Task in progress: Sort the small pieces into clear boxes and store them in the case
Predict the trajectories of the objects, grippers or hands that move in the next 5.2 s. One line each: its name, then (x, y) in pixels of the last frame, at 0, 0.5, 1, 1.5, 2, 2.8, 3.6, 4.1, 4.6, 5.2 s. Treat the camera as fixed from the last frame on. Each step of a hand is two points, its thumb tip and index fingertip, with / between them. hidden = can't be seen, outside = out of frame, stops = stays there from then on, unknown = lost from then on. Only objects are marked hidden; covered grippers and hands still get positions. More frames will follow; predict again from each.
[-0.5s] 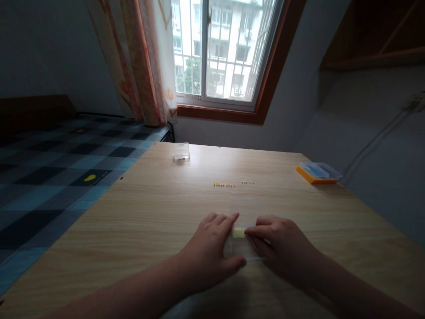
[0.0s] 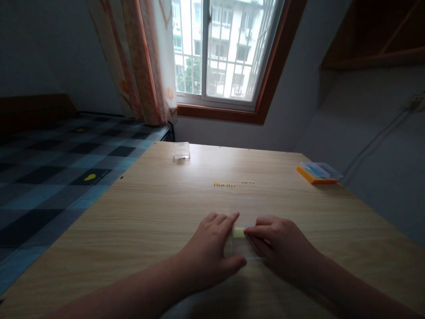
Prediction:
pinch of small pale yellow beads: (245, 183) (245, 183) (245, 183) (245, 183) (245, 183) (245, 183) (245, 183) (243, 182) (241, 182) (245, 205)
right hand: (252, 236)/(249, 244) (252, 236)/(248, 243) (253, 235)/(248, 243) (257, 241)/(253, 250) (257, 241)/(253, 249) (271, 187)/(268, 185) (246, 182)/(244, 181) (243, 182)/(241, 181) (241, 182)/(240, 181) (266, 222)/(262, 225)

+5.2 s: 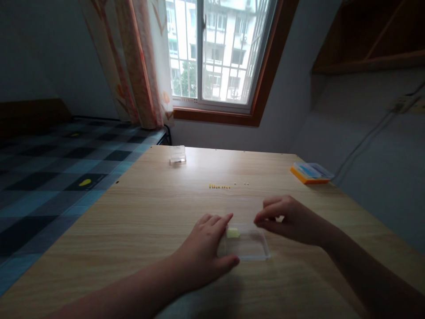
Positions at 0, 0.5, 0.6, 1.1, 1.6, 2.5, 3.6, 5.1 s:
pinch of small pale yellow beads: (239, 206) (243, 240) (246, 239) (249, 243) (242, 231) (241, 232) (241, 231) (244, 245)
right hand: (258, 221)/(255, 225) (250, 243)/(245, 250) (252, 240)/(246, 245) (257, 243)/(257, 254) (248, 233)/(244, 237) (250, 235)/(246, 240) (249, 236)/(244, 239) (265, 247)/(247, 255)

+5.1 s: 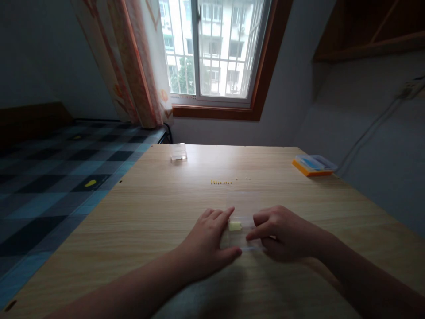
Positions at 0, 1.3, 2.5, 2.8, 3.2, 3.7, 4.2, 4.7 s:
pinch of small pale yellow beads: (246, 238) (241, 225) stops
right hand: (267, 240)/(250, 248) (256, 229)/(242, 230) (253, 229)/(244, 232) (253, 230)/(247, 235) (259, 230)/(253, 236) (255, 230)/(249, 235) (253, 231)/(242, 233) (255, 231)/(246, 235)

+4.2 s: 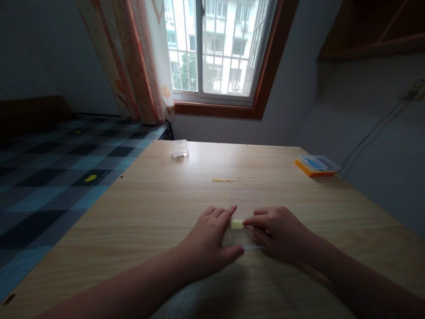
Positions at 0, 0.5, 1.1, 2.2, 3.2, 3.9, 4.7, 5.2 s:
small pale yellow bead: (238, 177) (238, 177) (238, 177) (238, 177) hidden (248, 226) (243, 226) (243, 225)
right hand: (255, 229)/(244, 231) (257, 230)/(247, 233) (255, 229)/(244, 231) (249, 176)/(248, 178) (256, 206)/(257, 209) (256, 227)/(252, 232) (253, 228)/(254, 237) (252, 228)/(248, 234)

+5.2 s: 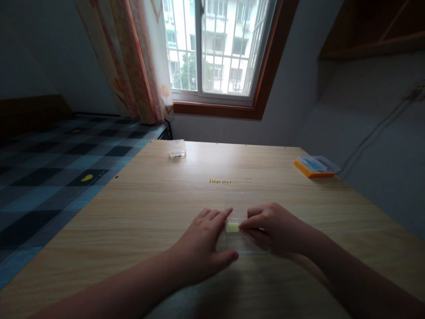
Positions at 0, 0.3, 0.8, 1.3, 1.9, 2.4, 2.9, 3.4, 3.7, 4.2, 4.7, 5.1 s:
pair of small pale yellow beads: (248, 178) (248, 178) (248, 178) (248, 178) (248, 178) (248, 178) (247, 177) (246, 177) (245, 177) (245, 191) (243, 210) (242, 233)
right hand: (248, 231)/(244, 237) (248, 231)/(243, 235) (249, 231)/(246, 238) (251, 235)/(250, 242) (255, 209)/(249, 211) (257, 182)/(253, 179) (250, 177)/(248, 178) (248, 177)/(247, 178) (247, 177)/(247, 178) (250, 175)/(249, 177) (254, 235)/(249, 241) (251, 231)/(246, 236)

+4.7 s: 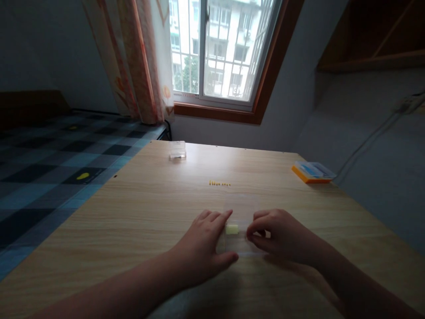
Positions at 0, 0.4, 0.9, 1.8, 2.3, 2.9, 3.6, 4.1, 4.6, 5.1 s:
pair of small pale yellow beads: (244, 212) (243, 235) (242, 235) (239, 233) (240, 232) (240, 237) (238, 236) stops
right hand: (254, 238)/(249, 244) (251, 235)/(246, 239) (253, 237)/(249, 246) (248, 233)/(245, 239) (248, 231)/(241, 236) (255, 241)/(245, 246) (251, 239)/(241, 244) (250, 238)/(244, 246) stops

